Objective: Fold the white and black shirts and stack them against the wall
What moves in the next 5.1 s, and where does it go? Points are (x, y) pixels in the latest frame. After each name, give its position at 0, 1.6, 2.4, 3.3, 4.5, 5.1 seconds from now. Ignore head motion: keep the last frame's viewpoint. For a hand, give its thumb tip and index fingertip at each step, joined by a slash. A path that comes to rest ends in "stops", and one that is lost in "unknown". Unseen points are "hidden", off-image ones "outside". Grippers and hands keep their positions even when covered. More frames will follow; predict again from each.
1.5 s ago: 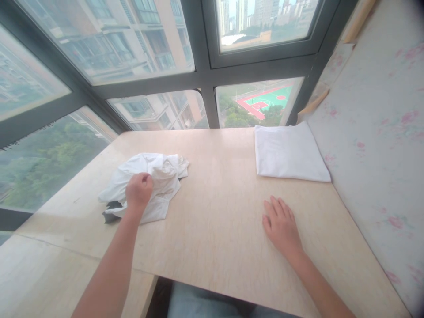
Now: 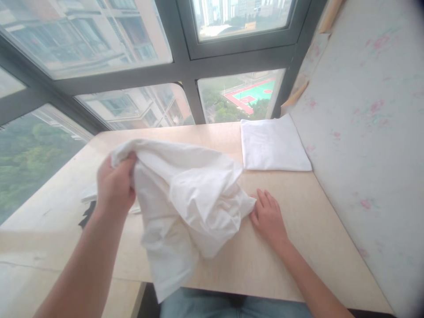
white T-shirt with 1977 print: (189, 201) (200, 207) (200, 206) (209, 208) (204, 207) (206, 206)
left hand: (137, 158)/(133, 151) (164, 201)/(162, 197) (168, 206)/(166, 203) (188, 205)/(186, 201) (212, 233)/(217, 221) (210, 242)/(208, 222)
right hand: (254, 209)/(252, 197) (255, 209)/(253, 197) (255, 209)/(254, 198) (253, 209)/(254, 197) (256, 210)/(254, 198) (243, 181)/(245, 170)

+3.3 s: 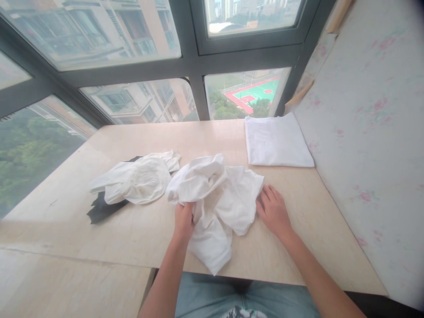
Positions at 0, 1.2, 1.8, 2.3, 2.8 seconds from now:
left hand: (196, 196)/(193, 192) (221, 220)/(226, 209) (217, 231)/(215, 212) (194, 212)/(194, 204) (212, 227)/(206, 220)
right hand: (258, 201)/(258, 190) (260, 203)/(258, 192) (250, 173)/(251, 164) (215, 258)/(203, 259) (219, 268)/(216, 270)

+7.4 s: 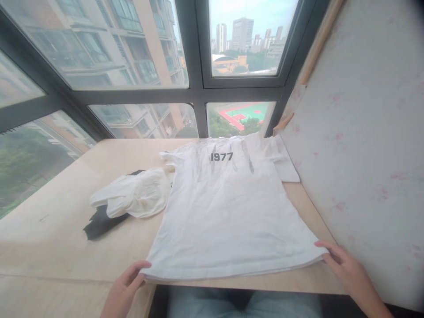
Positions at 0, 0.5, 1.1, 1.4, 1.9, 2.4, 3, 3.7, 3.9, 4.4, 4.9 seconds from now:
white T-shirt with 1977 print: (232, 205) (231, 206) (229, 204) (225, 199) (221, 195) (221, 192) (221, 192) (231, 196) stops
left hand: (146, 270)/(149, 267) (151, 254)/(150, 258) (176, 173)/(176, 171) (167, 167)/(168, 164) (170, 170)/(169, 166) (167, 169)/(167, 171) (170, 168)/(164, 161) (186, 177)/(190, 175) (182, 174)/(185, 171) (177, 174)/(180, 174) (184, 176)/(190, 174)

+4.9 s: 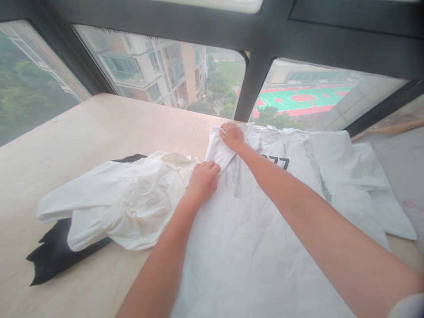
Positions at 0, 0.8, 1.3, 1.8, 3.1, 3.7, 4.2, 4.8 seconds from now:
white T-shirt with 1977 print: (272, 221) (265, 225) (264, 223) hidden (281, 220) (277, 215) (263, 208) (264, 209)
left hand: (211, 176)/(220, 174) (262, 200)/(272, 198) (290, 218)/(302, 217) (291, 220)/(302, 219) (300, 161)/(301, 154) (299, 161)/(305, 153) (301, 157)/(306, 154) (366, 189)/(363, 192)
right hand: (223, 131)/(222, 129) (363, 160)/(368, 160) (372, 158)/(369, 158) unknown

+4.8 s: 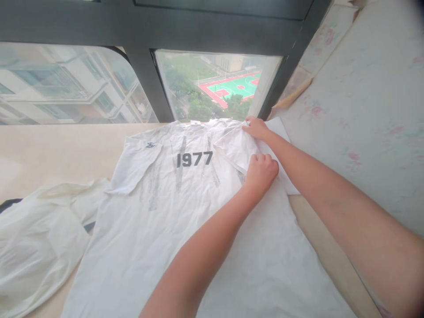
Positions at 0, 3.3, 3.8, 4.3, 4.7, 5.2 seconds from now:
white T-shirt with 1977 print: (199, 212) (202, 248) (212, 234) (201, 241) (193, 249) (195, 257)
right hand: (243, 128)/(246, 121) (146, 134)/(145, 130) (183, 145)/(183, 143) (179, 172)/(176, 161) outside outside

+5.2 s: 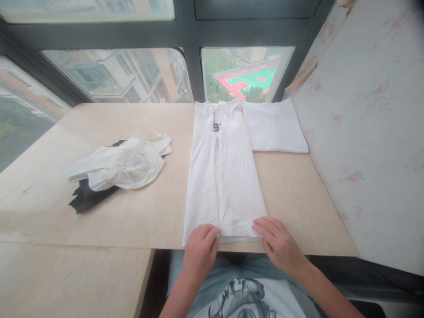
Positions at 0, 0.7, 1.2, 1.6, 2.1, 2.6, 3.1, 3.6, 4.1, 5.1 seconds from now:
left hand: (213, 237)/(220, 232) (216, 237)/(221, 227) (223, 231)/(228, 230) (222, 233)/(227, 230) (227, 235)/(230, 234) (227, 240)/(232, 239) (222, 235)/(228, 229) (221, 230)/(225, 213) (222, 231)/(226, 214) (229, 247)/(232, 241)
right hand: (268, 237)/(251, 228) (274, 230)/(265, 225) (269, 232)/(264, 224) (268, 230)/(258, 224) (253, 234)/(253, 218) (280, 231)/(266, 225) (257, 236)/(245, 227) (245, 236)/(236, 232) (248, 238)/(240, 235) (250, 242)/(241, 235)

